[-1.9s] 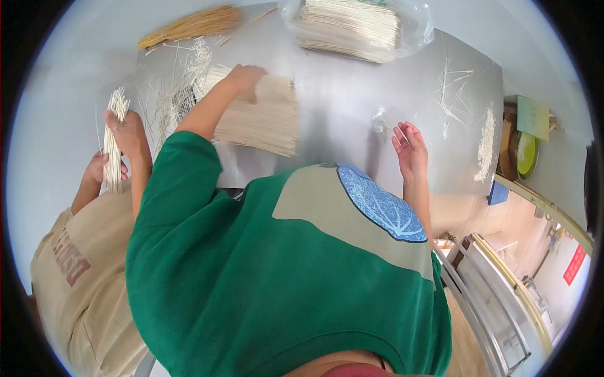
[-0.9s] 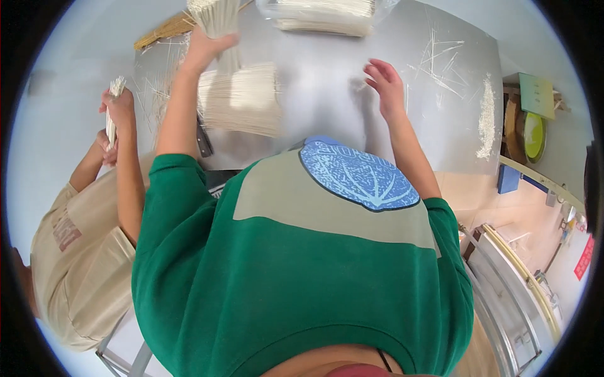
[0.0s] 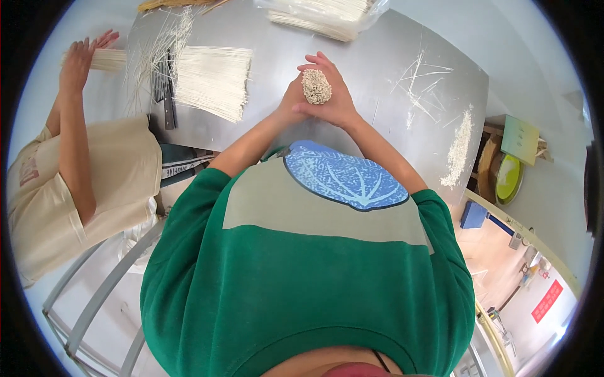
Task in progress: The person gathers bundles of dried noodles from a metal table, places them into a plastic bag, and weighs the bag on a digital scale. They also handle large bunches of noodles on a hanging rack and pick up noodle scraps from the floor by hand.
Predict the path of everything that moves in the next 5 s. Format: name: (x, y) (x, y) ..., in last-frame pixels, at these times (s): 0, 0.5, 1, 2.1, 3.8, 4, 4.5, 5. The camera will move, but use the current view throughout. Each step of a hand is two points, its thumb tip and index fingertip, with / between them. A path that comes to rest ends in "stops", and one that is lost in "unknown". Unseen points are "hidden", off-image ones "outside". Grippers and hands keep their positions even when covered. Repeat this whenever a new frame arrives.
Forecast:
bundle of dried noodles: (316, 87) (340, 66) (421, 68) (467, 97) (503, 125) (505, 122) (489, 120) (465, 65)
left hand: (326, 101)/(326, 79) (345, 80)/(342, 59) (342, 57)/(331, 36) (429, 114)/(433, 100) (494, 134)/(492, 104) (490, 143)/(498, 111) (454, 144)/(481, 116) (358, 10)/(365, 20)
right hand: (298, 107)/(304, 72) (323, 73)/(329, 50) (438, 54)/(447, 52) (491, 99)/(481, 89) (524, 138)/(511, 110) (511, 123)/(496, 104) (479, 110)/(482, 102) (452, 48)/(461, 50)

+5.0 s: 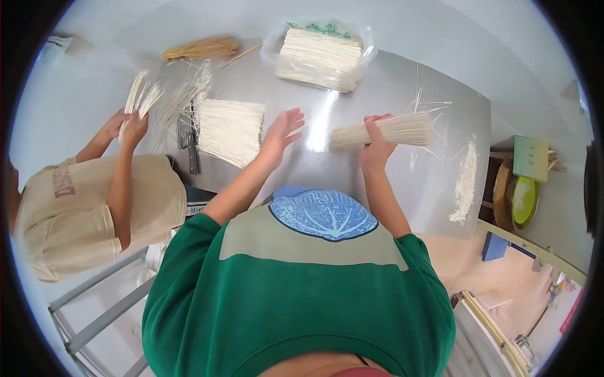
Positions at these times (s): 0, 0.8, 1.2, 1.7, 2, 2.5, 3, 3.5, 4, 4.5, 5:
clear plastic bag of noodles with green print: (319, 57) (319, 57) (260, 11) outside (197, 33) (164, 47) (185, 8) outside outside outside (214, 7)
bundle of dried noodles: (382, 132) (259, 7) hidden hidden hidden hidden hidden hidden hidden hidden hidden
left hand: (285, 113)/(300, 112) (233, 11)/(233, 15) outside outside (147, 15)/(159, 4) (122, 26)/(141, 15) outside outside outside outside (188, 29)/(195, 31)
right hand: (367, 121)/(379, 118) (258, 12)/(257, 7) (307, 9)/outside outside outside outside outside outside outside outside outside

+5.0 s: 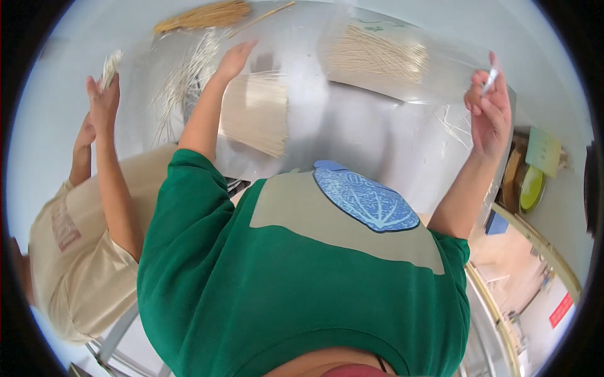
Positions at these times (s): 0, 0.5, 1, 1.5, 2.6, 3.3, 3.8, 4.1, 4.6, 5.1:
clear plastic bag of noodles with green print: (379, 58) (277, 103) (287, 110) (315, 118) (360, 69) (360, 69) (360, 69) (360, 69) (360, 69) (449, 209)
bundle of dried noodles: hidden (204, 133) (212, 145) (234, 124) (331, 171) (425, 191) (447, 199) (460, 204) (488, 217) (497, 174)
left hand: (257, 42)/(259, 40) (206, 151)/(210, 120) (210, 150)/(216, 141) (229, 135)/(232, 124) (337, 176)/(339, 165) (394, 200)/(398, 184) (426, 204)/(432, 189) (433, 184)/(443, 176) (404, 126)/(380, 108) (451, 178)/(454, 148)
right hand: (486, 98)/(488, 56) (371, 130)/(392, 83) (371, 130)/(386, 93) (381, 125)/(390, 103) (322, 183)/(322, 168) (432, 193)/(439, 188) (459, 197)/(457, 187) (475, 203)/(476, 198) (493, 212)/(498, 210) (484, 165)/(497, 160)

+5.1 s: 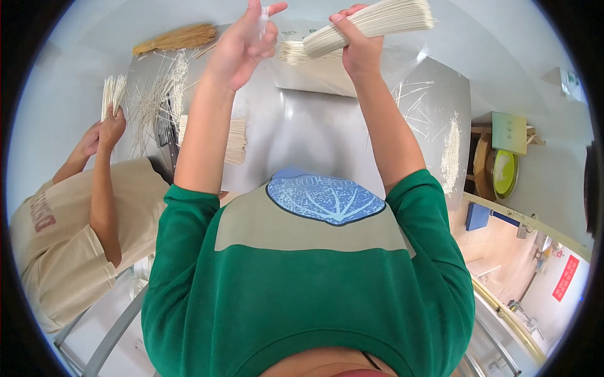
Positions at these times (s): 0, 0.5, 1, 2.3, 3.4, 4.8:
clear plastic bag of noodles with green print: (319, 62) (282, 39) (308, 72) stops
bundle of dried noodles: (366, 25) (305, 41) hidden hidden hidden hidden
bundle of dried noodles: (225, 139) (225, 139) (225, 139) (207, 138) (313, 136) (380, 126)
left hand: outside/(290, 9) (229, 3)/(261, 7) (226, 73)/(240, 64) (194, 141)/(199, 134) (310, 152)/(315, 141) (382, 154)/(383, 153)
right hand: (341, 19)/(355, 12) (315, 54)/(306, 31) (316, 75)/(319, 36) (278, 143)/(278, 130) (296, 152)/(295, 145) (426, 147)/(408, 135)

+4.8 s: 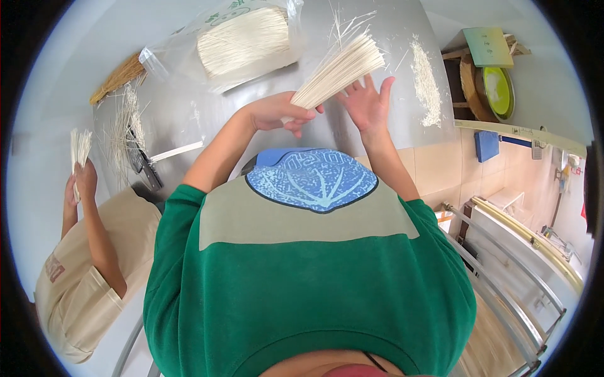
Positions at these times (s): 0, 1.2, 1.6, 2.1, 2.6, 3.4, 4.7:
bundle of dried noodles: (332, 77) (346, 94) (343, 104) (381, 110) (343, 117) (255, 152) (264, 88)
thin bunch of dried noodle strands: (176, 152) (176, 152) (176, 152) (176, 152) (176, 152) (133, 187) hidden
left hand: (315, 115)/(322, 113) (329, 99)/(325, 95) (326, 90)/(323, 88) (322, 71)/(323, 65) (173, 152)/(170, 143) (132, 190)/(131, 189) (128, 111)/(142, 93)
right hand: (397, 80)/(365, 73) (355, 73)/(351, 68) (360, 73)/(351, 74) (413, 90)/(408, 91) (339, 104)/(342, 104) (260, 138)/(252, 148) (307, 32)/(283, 48)

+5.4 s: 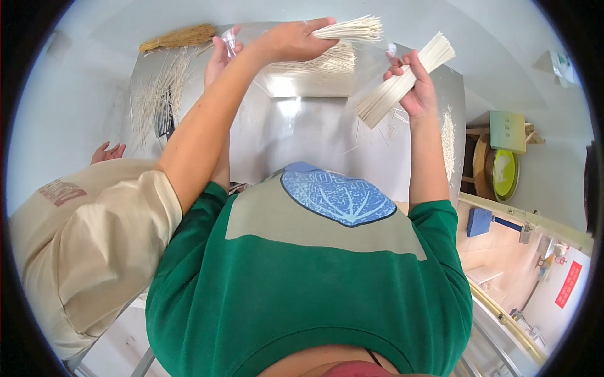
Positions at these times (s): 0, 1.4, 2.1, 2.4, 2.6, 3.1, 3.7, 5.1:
clear plastic bag of noodles with green print: (310, 68) (235, 4) (332, 111) (488, 222) (540, 223) (545, 208) (544, 155) (498, 54)
bundle of dried noodles: (406, 80) (264, 14) hidden hidden hidden hidden hidden hidden
left hand: (340, 42)/(331, 27) outside (162, 41)/(219, 24) (563, 237)/(452, 53) (572, 260)/(540, 150) (573, 191)/(546, 158) (549, 98)/(538, 107) (485, 34)/(483, 35)
right hand: (415, 54)/(408, 64) (257, 24)/(259, 8) (439, 63)/(428, 66) (558, 170)/(550, 165) (568, 195)/(565, 191) (556, 234)/(549, 232) (556, 192)/(550, 191) (516, 82)/(513, 83)

